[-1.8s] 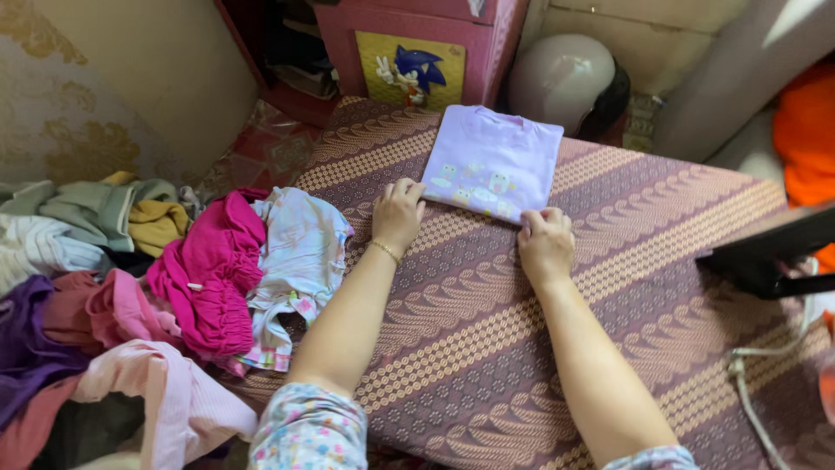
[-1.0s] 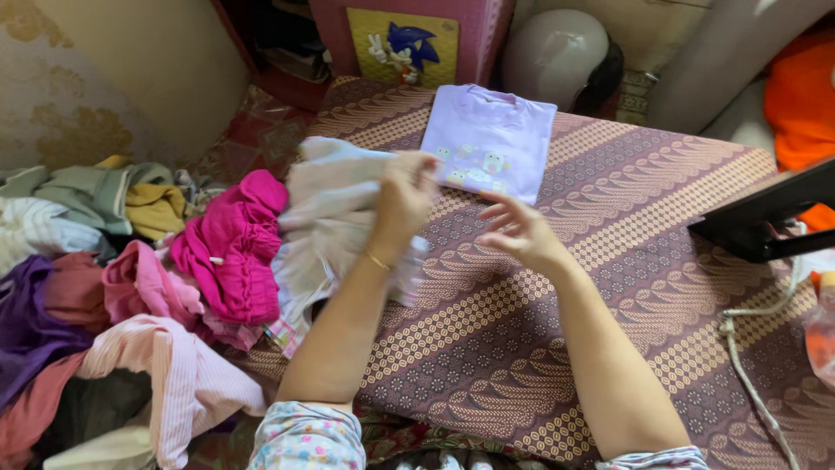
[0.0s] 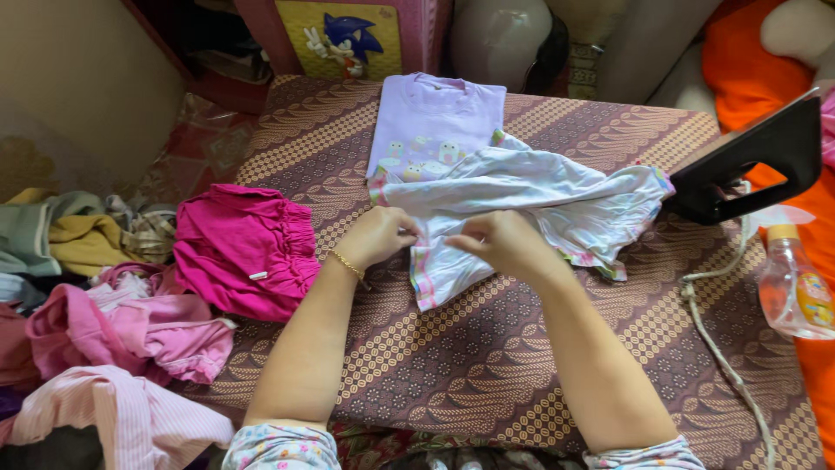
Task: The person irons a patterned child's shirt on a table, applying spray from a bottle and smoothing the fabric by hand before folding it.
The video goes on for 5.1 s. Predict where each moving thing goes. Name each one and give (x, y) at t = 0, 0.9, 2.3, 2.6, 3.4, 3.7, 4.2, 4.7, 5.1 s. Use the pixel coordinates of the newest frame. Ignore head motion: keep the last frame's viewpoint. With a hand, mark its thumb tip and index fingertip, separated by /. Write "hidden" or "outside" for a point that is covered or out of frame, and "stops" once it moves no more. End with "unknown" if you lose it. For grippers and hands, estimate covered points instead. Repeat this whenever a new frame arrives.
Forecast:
floral patterned child's shirt: (515, 198) (522, 202) (552, 218) (629, 193) (597, 212) (613, 186) (491, 207) (402, 208) (494, 207)
left hand: (414, 242)/(417, 234) (444, 218)/(452, 219) (587, 309)/(624, 283) (619, 390)/(644, 371) (580, 402)/(604, 412) unknown
right hand: (453, 243)/(457, 236) (450, 216)/(455, 229) (499, 226)/(482, 204) (599, 184)/(589, 162) (585, 204)/(578, 186) (596, 210)/(588, 191) (465, 209)/(457, 189) (425, 221)/(417, 201) (534, 197)/(527, 183)

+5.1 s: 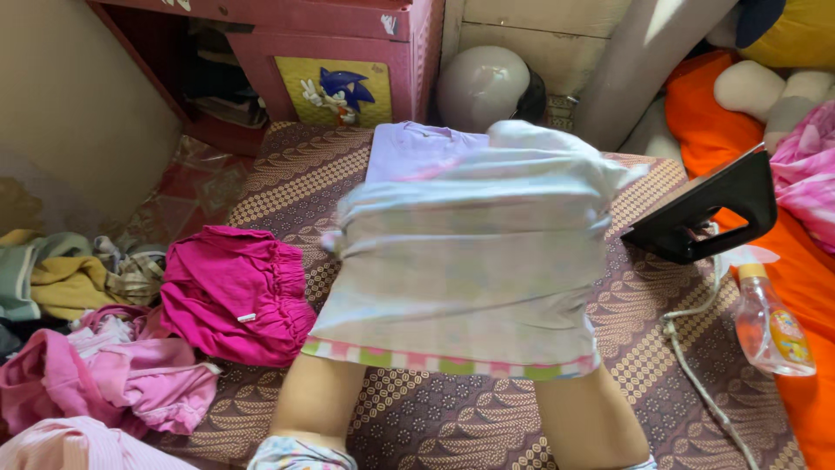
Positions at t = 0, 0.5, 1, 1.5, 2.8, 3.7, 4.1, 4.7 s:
floral patterned child's shirt: (470, 255) (481, 252) (582, 328) (583, 145) (541, 312) (477, 283) (584, 253) (576, 64)
left hand: (406, 216)/(424, 207) (387, 203)/(408, 197) (500, 231)/(525, 239) (339, 65)/(339, 62) (475, 157)/(483, 163) (387, 348)/(384, 337) (479, 267)/(476, 230) (333, 88)/(342, 73)
right hand: (508, 245)/(501, 231) (515, 251)/(511, 237) (590, 263)/(584, 247) outside (727, 282)/(705, 283) (585, 355)/(583, 333) (689, 269)/(675, 259) (752, 79)/(760, 79)

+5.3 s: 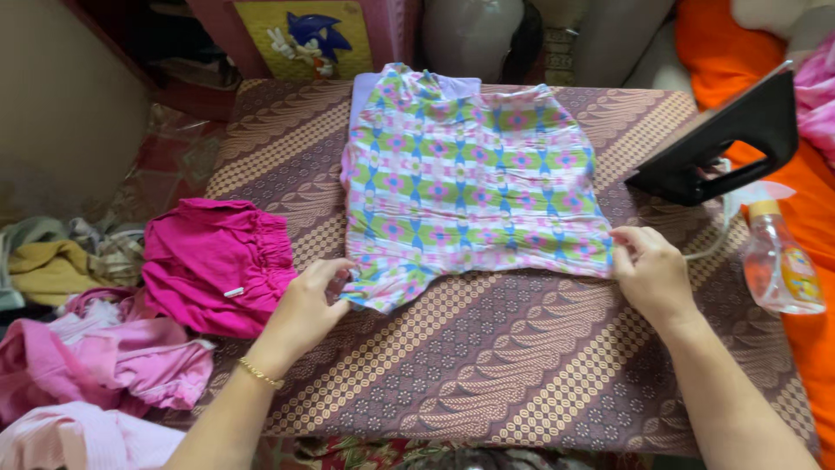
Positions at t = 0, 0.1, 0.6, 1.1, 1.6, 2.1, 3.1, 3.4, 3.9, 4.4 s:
floral patterned child's shirt: (470, 183) (463, 185) (454, 185) (452, 188) (448, 193) (441, 191) (444, 186) (462, 178) (453, 184) (460, 175)
left hand: (346, 300)/(349, 269) (346, 297)/(349, 267) (348, 267)/(345, 250) (342, 271)/(332, 268) (316, 183)/(320, 192) (337, 202)/(332, 201) (381, 254)/(372, 229) (365, 324)/(375, 299) (373, 317)/(375, 299) (488, 267)/(489, 262)
right hand: (622, 246)/(613, 234) (571, 258)/(565, 246) (407, 257)/(414, 253) (408, 312)/(414, 298) (332, 352)/(340, 336) (334, 345)/(335, 329) (505, 280)/(502, 263) (607, 264)/(600, 254) (591, 280)/(586, 263) (533, 277)/(532, 271)

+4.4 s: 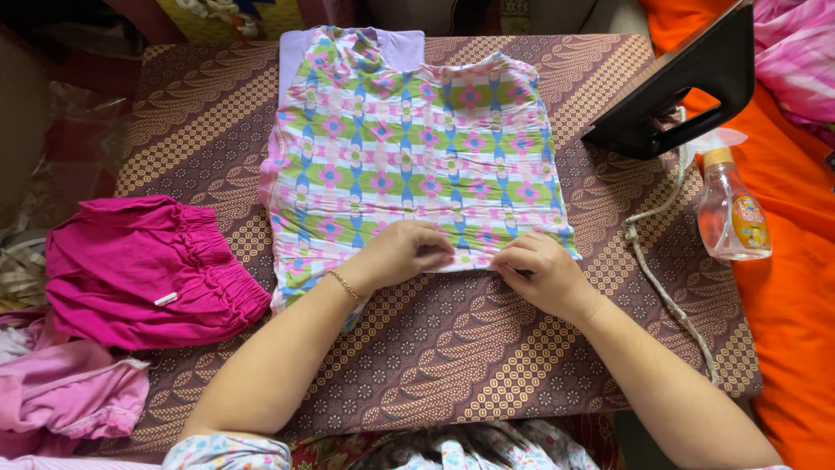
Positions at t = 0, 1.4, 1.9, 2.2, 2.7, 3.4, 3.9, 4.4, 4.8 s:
floral patterned child's shirt: (411, 159) (413, 159) (413, 165) (418, 158) (396, 163) (382, 140) (364, 131) (391, 151) (419, 185)
left hand: (450, 262)/(452, 255) (450, 253)/(448, 248) (475, 247)/(476, 212) (475, 249)/(475, 206) (527, 48)/(524, 54) (511, 76)/(504, 65) outside (552, 43)/(535, 43) (312, 2)/(304, 10)
right hand: (500, 269)/(497, 264) (587, 222)/(577, 232) (473, 318)/(476, 272) (498, 290)/(502, 272) (562, 236)/(573, 237) (549, 236)/(550, 235) (543, 261)/(556, 254) (549, 269)/(567, 277) (551, 91)/(559, 84)

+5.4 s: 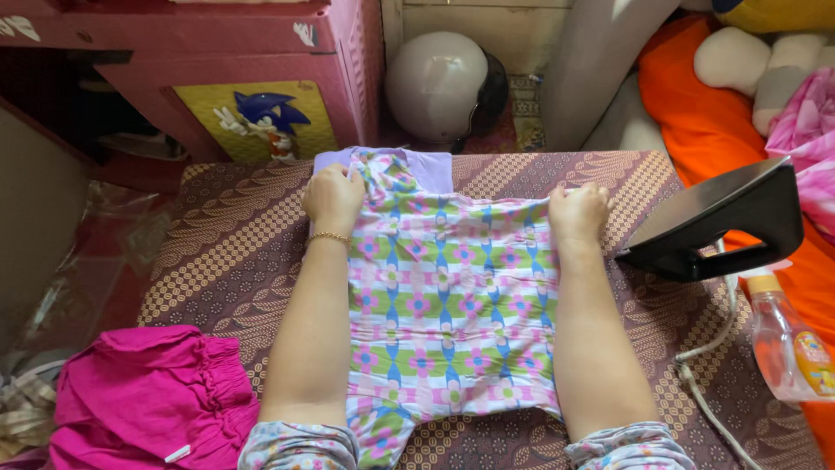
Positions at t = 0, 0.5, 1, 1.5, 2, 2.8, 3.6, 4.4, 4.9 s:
floral patterned child's shirt: (446, 300) (448, 286) (444, 294) (449, 299) (466, 331) (457, 337) (462, 325) (454, 330) (451, 325)
left hand: (355, 168)/(346, 174) (344, 142)/(339, 142) (355, 163)/(327, 150) (359, 381)/(334, 332) outside (403, 420)/(396, 409) (434, 455)/(443, 436) (453, 382)/(456, 356) (344, 414)/(318, 368)
right hand: (561, 189)/(584, 193) (593, 170)/(592, 179) (548, 188)/(577, 176) (554, 344)/(563, 296) (649, 455)/(639, 439) (620, 449)/(617, 427) (631, 450)/(633, 438) (478, 406)/(467, 361) (584, 370)/(596, 326)

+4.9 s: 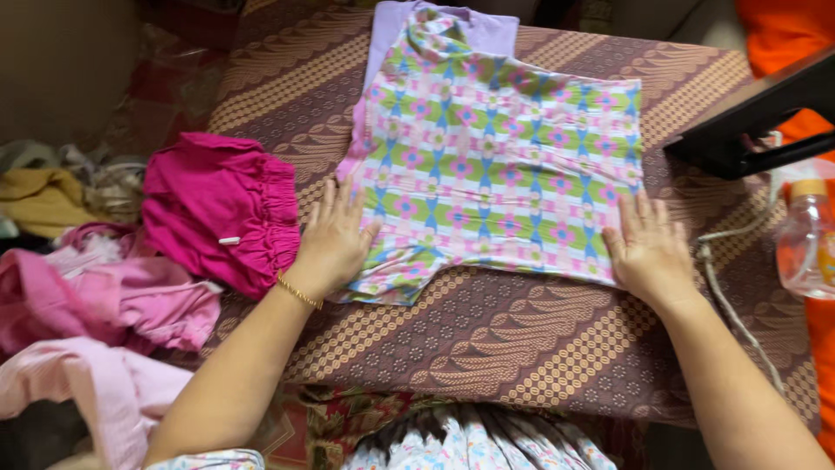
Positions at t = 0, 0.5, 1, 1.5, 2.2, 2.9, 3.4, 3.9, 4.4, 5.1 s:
floral patterned child's shirt: (485, 167) (475, 189) (469, 185) (463, 188) (463, 186) (474, 185) (482, 170) (481, 170) (475, 174) (494, 166)
left hand: (379, 226)/(361, 187) (335, 312)/(332, 295) (345, 193)/(328, 194) (343, 206)/(320, 193) (381, 267)/(377, 220) (334, 326)/(340, 309) (452, 203)/(463, 184) (400, 183)/(375, 146) (588, 292)/(580, 266) (489, 218)/(490, 177)
right hand: (601, 229)/(622, 196) (383, 319)/(387, 304) (331, 336)/(324, 319) (377, 340)/(377, 329) (421, 338)/(419, 325) (625, 315)/(622, 297) (470, 231)/(463, 193) (607, 170)/(605, 162) (599, 109)/(603, 101) (523, 208)/(538, 161)

